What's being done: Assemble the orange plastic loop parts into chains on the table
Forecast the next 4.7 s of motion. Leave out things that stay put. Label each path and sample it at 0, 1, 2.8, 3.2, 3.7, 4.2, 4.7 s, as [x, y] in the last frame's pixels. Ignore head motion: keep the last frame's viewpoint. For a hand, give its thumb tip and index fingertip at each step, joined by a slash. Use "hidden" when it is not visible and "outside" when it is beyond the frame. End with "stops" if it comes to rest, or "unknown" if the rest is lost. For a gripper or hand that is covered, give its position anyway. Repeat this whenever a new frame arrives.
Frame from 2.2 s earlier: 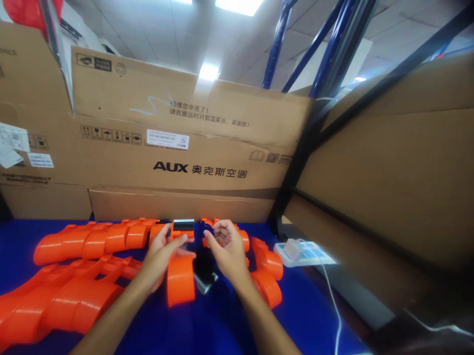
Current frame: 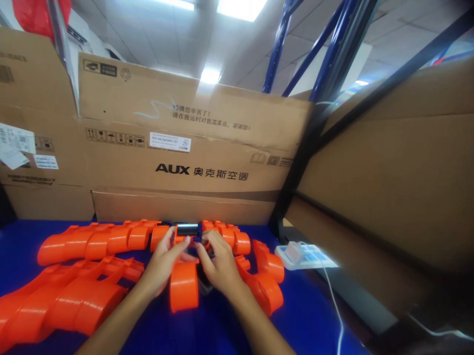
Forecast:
orange plastic loop part: [184, 278] [179, 288] [171, 277] [182, 278] [196, 274] [201, 268] [196, 259]
small blue plastic flap: [195, 240] [198, 237] [166, 225] [178, 230] [183, 234] [184, 235] hidden
left hand: [191, 237]/[188, 228] [194, 241]/[193, 234] [170, 225]/[185, 223] [183, 229]/[194, 231] [189, 234]/[190, 226] [190, 236]/[187, 224] [187, 238]/[183, 217]
right hand: [200, 244]/[200, 249] [209, 237]/[206, 231] [206, 250]/[214, 258] [203, 235]/[206, 244] [200, 242]/[201, 227] [200, 244]/[199, 228] [196, 250]/[200, 227]

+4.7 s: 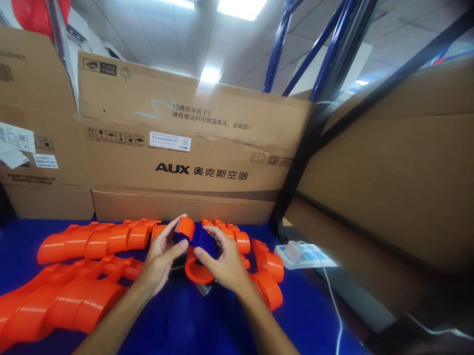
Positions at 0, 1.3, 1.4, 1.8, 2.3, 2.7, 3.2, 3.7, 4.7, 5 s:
orange plastic loop part: [196, 259] [202, 248] [199, 247] [191, 239] [197, 227] [196, 232] [198, 236] stops
orange plastic loop part: [208, 224] hidden hidden hidden hidden hidden [210, 236] [194, 235] [181, 251] [190, 265]
blue plastic side plate: [204, 241] [211, 219] [208, 218] [194, 214] hidden hidden hidden hidden hidden hidden
metal cutter blade: hidden hidden hidden hidden hidden hidden hidden hidden [209, 259] [208, 231]
left hand: [187, 237]/[183, 217] [199, 247]/[196, 222] [194, 239]/[190, 219] [185, 230]/[182, 220] [169, 222]/[176, 216] [169, 223]/[176, 219] [174, 224]/[178, 220] [179, 226]/[184, 222] [174, 226]/[176, 226] [186, 234]/[187, 226]
right hand: [196, 250]/[201, 227] [222, 224]/[204, 225] [222, 226]/[211, 217] [194, 260]/[194, 226] [199, 238]/[196, 215] [198, 242]/[196, 222] [213, 247]/[205, 226] [204, 259]/[192, 219] [202, 259]/[202, 260] [214, 236]/[214, 233]

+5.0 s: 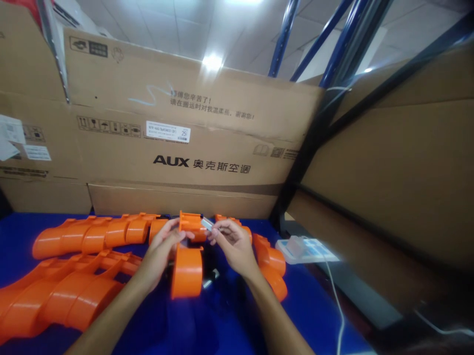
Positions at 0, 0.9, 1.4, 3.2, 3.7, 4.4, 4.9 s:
orange plastic loop part: [188, 262] [183, 269] [188, 269] [179, 260] [188, 276] [176, 268] [178, 268]
metal cutter blade: [208, 225] [214, 221] [207, 218] [183, 211] [196, 222] [183, 214] [185, 215]
black roller: hidden hidden hidden [211, 228] [197, 229] [183, 219] [185, 220]
left hand: [184, 228]/[186, 220] [187, 227]/[193, 229] [188, 228]/[192, 221] [178, 221]/[179, 216] [195, 237]/[197, 227] [184, 230]/[183, 224] [185, 229]/[185, 223]
right hand: [214, 230]/[215, 227] [220, 225]/[218, 217] [219, 224]/[217, 213] [214, 234]/[212, 228] [207, 236]/[202, 224] [221, 249]/[219, 242] [220, 254]/[217, 246]

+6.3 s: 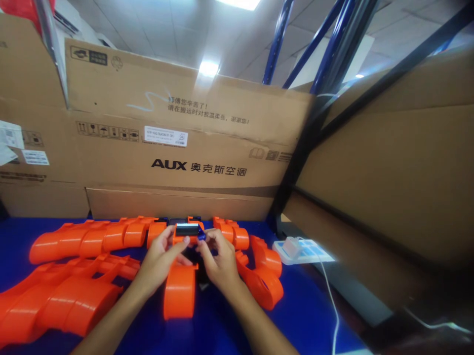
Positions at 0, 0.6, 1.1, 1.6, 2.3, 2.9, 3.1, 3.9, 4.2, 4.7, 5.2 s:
orange plastic loop part: [180, 282] [180, 282] [179, 284] [178, 298] [160, 272] [162, 274] [163, 275] [173, 279] [177, 281] [199, 269] [203, 264]
small blue plastic flap: [201, 238] [197, 240] [197, 234] [199, 243] [161, 216] [164, 218] [165, 219] [174, 224] [177, 227] [183, 231] [185, 233]
blue plastic side plate: hidden hidden hidden hidden [193, 279] [187, 282] [191, 288] [200, 247] [202, 247] [207, 236] [203, 238]
left hand: [191, 238]/[189, 229] [191, 238]/[188, 227] [191, 237]/[190, 226] [199, 250]/[201, 229] [161, 215]/[174, 211] stops
right hand: [201, 240]/[203, 245] [200, 242]/[204, 251] [213, 235]/[211, 233] [203, 233]/[201, 229] [183, 284]/[191, 276] [189, 268]/[185, 265] [192, 255]/[188, 254] [207, 229]/[200, 228] [205, 229]/[199, 221] [207, 241]/[207, 224] [203, 244]/[203, 227]

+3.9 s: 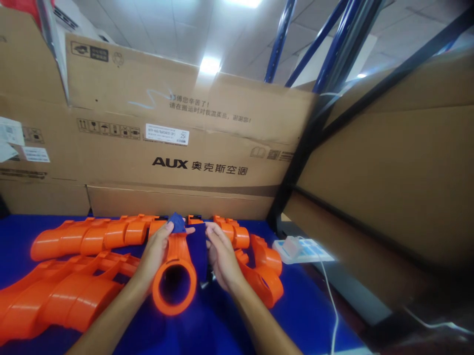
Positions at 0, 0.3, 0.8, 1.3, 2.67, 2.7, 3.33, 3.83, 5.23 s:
orange plastic loop part: [175, 277] [179, 279] [201, 267] [205, 262] [186, 235] [186, 235] [185, 234] [200, 274] [214, 224]
small blue plastic flap: [175, 222] [178, 225] [184, 228] [187, 231] hidden hidden hidden hidden hidden
blue plastic side plate: [201, 245] [203, 245] [208, 234] [205, 236] [200, 248] [199, 248] [200, 247] [200, 237] hidden
right hand: [208, 227]/[201, 226] [206, 227]/[200, 219] [208, 239]/[208, 222] [204, 242]/[204, 225] [194, 258]/[200, 227] [194, 258]/[200, 227] [195, 257]/[203, 223] [213, 237]/[200, 247] [212, 223]/[219, 214]

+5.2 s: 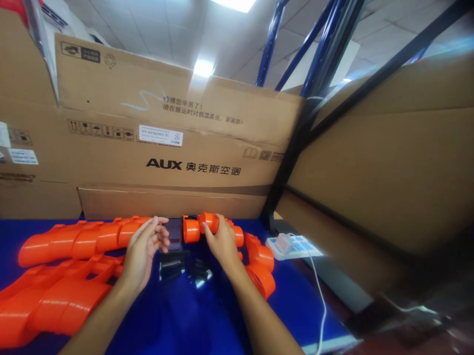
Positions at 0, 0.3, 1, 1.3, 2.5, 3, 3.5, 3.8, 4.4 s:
orange plastic loop part: hidden hidden [220, 231] [220, 231] [175, 246] [169, 256] stops
left hand: [157, 219]/[165, 219] [158, 220]/[166, 220] [159, 220]/[167, 220] [160, 220]/[168, 220] [174, 225]/[173, 222] [170, 224]/[176, 233] stops
right hand: [207, 223]/[213, 214] [222, 230]/[220, 214] [227, 241]/[219, 222] [225, 243]/[217, 220] [197, 262]/[187, 236] [216, 276]/[205, 273] [211, 274]/[207, 276] [211, 281]/[210, 278] [214, 275]/[212, 278]

